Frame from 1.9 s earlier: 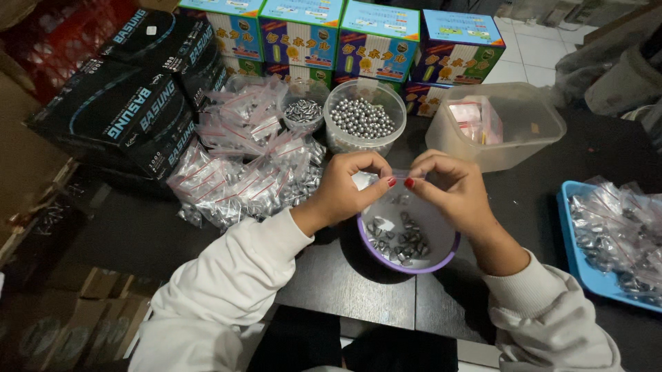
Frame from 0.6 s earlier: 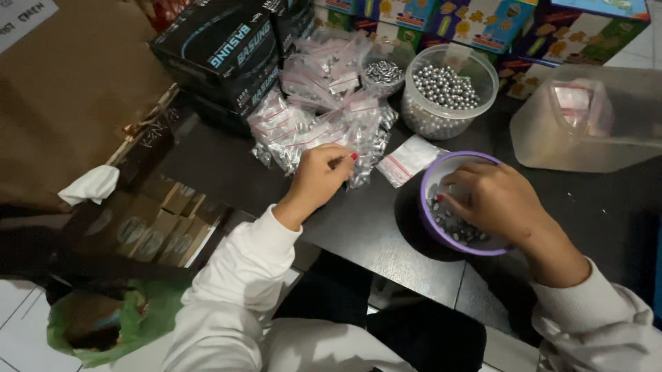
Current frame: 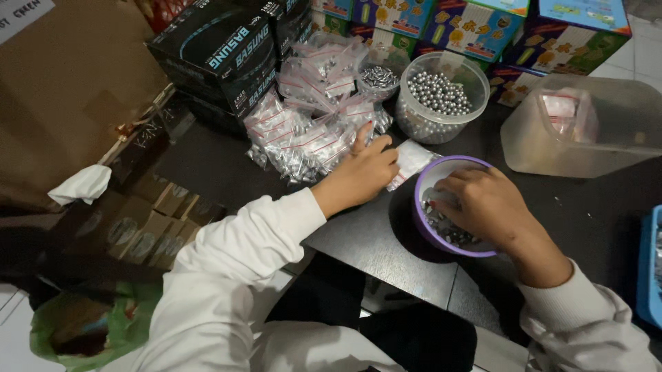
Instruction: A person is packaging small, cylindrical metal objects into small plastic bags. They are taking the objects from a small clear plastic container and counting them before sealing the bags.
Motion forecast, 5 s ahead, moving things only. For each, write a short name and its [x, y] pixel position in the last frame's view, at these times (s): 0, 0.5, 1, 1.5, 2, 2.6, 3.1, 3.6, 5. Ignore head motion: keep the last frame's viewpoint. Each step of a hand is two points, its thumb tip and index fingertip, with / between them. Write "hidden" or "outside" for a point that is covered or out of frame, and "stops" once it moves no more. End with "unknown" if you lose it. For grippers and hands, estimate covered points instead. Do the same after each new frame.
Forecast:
small clear zip bag: [409, 160] [427, 138] [478, 138] [465, 147] [464, 151] [471, 143] [466, 154] [462, 162] [443, 134]
left hand: [383, 171]/[389, 169] [423, 140]/[423, 135] [484, 140]/[484, 135] [466, 150]/[466, 147] [465, 150]/[464, 154] [468, 151]/[454, 157] [459, 155]/[445, 162] [471, 171]/[490, 136] [439, 113]/[469, 113]
right hand: [437, 205]/[437, 191] [453, 173]/[454, 167] [475, 150]/[484, 135] [459, 163]/[469, 147] [453, 164]/[463, 152] [466, 157]/[464, 155] [475, 154]/[478, 160] [474, 164]/[476, 171] [411, 246]/[431, 237]

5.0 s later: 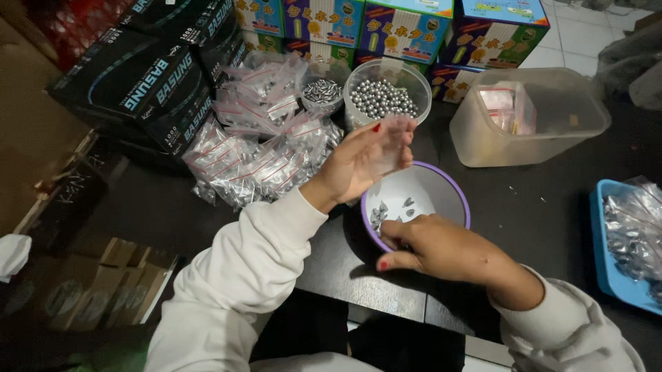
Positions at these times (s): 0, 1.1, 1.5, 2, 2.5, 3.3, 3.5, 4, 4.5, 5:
small clear zip bag: [389, 147] [409, 187] [412, 185] [415, 193] [417, 192] [415, 194] [415, 194] [415, 192] [413, 187] [420, 179]
handful of small metal pieces: hidden hidden [465, 174] [448, 171] [451, 169] [443, 173] [444, 169] [455, 168] hidden hidden
left hand: [380, 126]/[411, 123] [427, 202]/[433, 163] [426, 195]/[432, 161] [431, 211]/[429, 190] [431, 209]/[434, 182] [434, 208]/[426, 193] [431, 207]/[426, 193] [429, 205]/[431, 187] [426, 179]/[410, 169] [434, 196]/[430, 149]
right hand: [376, 267]/[396, 252] [431, 173]/[417, 162] [477, 157]/[465, 149] [445, 178]/[454, 162] [449, 183]/[462, 165] [457, 179]/[451, 160] [462, 169]/[449, 158] [467, 161]/[457, 160] [419, 189]/[425, 175] [446, 163]/[447, 161]

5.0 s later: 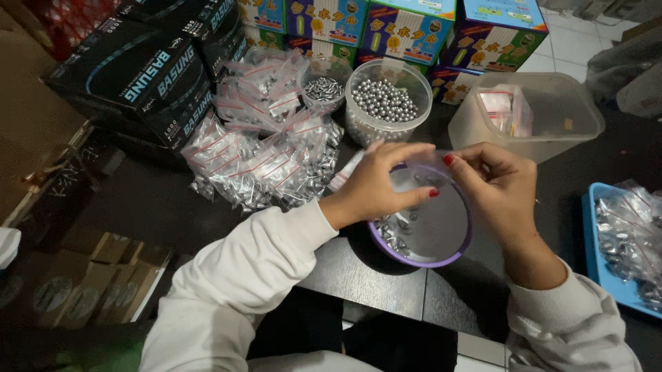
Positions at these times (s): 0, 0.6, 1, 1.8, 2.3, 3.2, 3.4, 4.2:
small clear zip bag: [422, 178] [435, 168] [432, 174] [431, 176] [424, 183] [412, 205] [414, 202] [418, 198]
handful of small metal pieces: hidden [423, 183] [422, 189] [413, 198] [404, 197] hidden hidden hidden
left hand: [436, 194]/[433, 147] [418, 168]/[449, 159] [412, 162]/[453, 162] [424, 179]/[447, 177] [422, 165]/[439, 188] [417, 184]/[404, 192] [416, 182]/[407, 192] [414, 179]/[409, 189]
right hand: [449, 161]/[449, 160] [465, 155]/[460, 160] [465, 159]/[461, 162] [483, 167]/[483, 139] [447, 173]/[442, 176] [443, 167]/[435, 166] [456, 167]/[441, 156] [419, 203]/[423, 188]

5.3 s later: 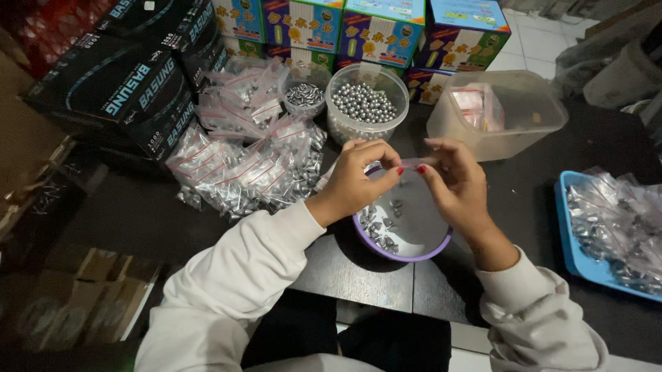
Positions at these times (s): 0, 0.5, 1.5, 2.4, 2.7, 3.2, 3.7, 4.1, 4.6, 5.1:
small clear zip bag: [410, 178] [410, 177] [411, 178] [415, 153] [324, 106] [312, 143] hidden hidden hidden hidden
small clear zip bag: hidden hidden hidden hidden [344, 182] [344, 182] [344, 182] [344, 179] [396, 146] [433, 143]
handful of small metal pieces: hidden hidden [409, 185] [407, 170] [324, 128] hidden hidden hidden hidden hidden
left hand: [400, 169]/[398, 170] [403, 167]/[403, 168] [404, 165]/[400, 166] [404, 176]/[405, 167] [339, 137]/[336, 118] [325, 153]/[323, 148] [330, 193]/[333, 188] [340, 170]/[339, 167] [374, 130]/[378, 128] [402, 144]/[407, 140]
right hand: [421, 164]/[426, 143] [411, 168]/[409, 164] [422, 163]/[424, 168] [445, 152]/[436, 162] [390, 207]/[392, 206] [379, 224]/[383, 221] [399, 210]/[395, 210] [395, 207]/[391, 204] [401, 160]/[423, 121] [445, 134]/[459, 119]

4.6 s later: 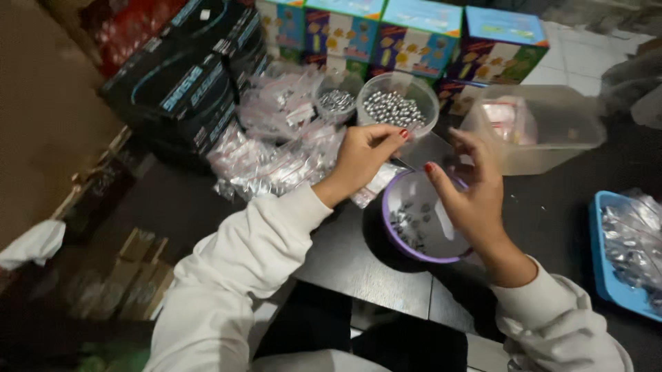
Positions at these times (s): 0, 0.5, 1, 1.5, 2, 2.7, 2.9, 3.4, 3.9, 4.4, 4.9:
small clear zip bag: [424, 151] [461, 151] [449, 145] [436, 156] [437, 159] [437, 161] [432, 161] [424, 167] [412, 155] [409, 152] [402, 155]
left hand: [404, 136]/[408, 134] [430, 150]/[435, 147] [431, 158]/[435, 152] [431, 161]/[428, 161] [430, 157]/[425, 162] [421, 165]/[411, 172] [416, 167]/[418, 152] [438, 177]/[441, 145] [409, 132]/[439, 139] [401, 128]/[443, 136] [404, 129]/[440, 139]
right hand: [428, 166]/[453, 129] [474, 144]/[489, 130] [430, 163]/[441, 152] [435, 160]/[435, 157] [433, 162]/[430, 160] [445, 162]/[442, 166] [436, 166]/[438, 170] [446, 162]/[441, 168] [392, 279]/[404, 210] [398, 276]/[385, 216] [400, 272]/[392, 232]

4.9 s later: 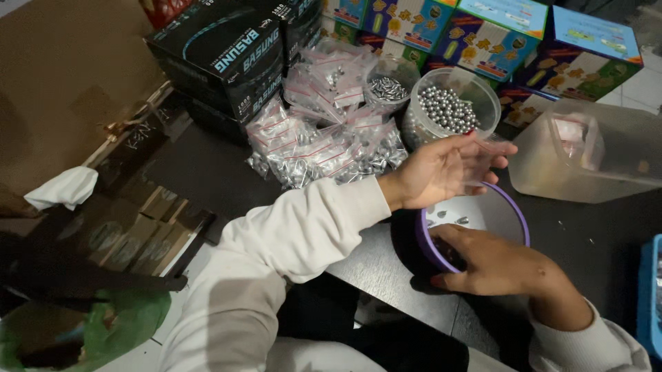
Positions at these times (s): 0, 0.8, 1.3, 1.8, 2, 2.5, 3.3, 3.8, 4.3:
small clear zip bag: [476, 163] [471, 160] [468, 147] [472, 151] [478, 159] [526, 181] [525, 186] [529, 191] [514, 129]
handful of small metal pieces: hidden hidden [518, 219] [507, 212] [512, 209] [528, 200] [561, 181] [577, 173] [500, 153]
left hand: [473, 133]/[512, 150] [471, 133]/[511, 149] [460, 122]/[498, 135] [463, 123]/[500, 136] [472, 130]/[512, 145] [525, 154]/[555, 169] [527, 168]/[546, 169] [542, 174]/[556, 177] [514, 88]/[562, 108]
right hand: [434, 285]/[429, 240] [433, 269]/[464, 272] [535, 182]/[516, 186] [512, 182]/[503, 181] [541, 171]/[541, 169] [536, 163]/[547, 150] [591, 134]/[571, 117] outside/[566, 113] [457, 282]/[450, 233]

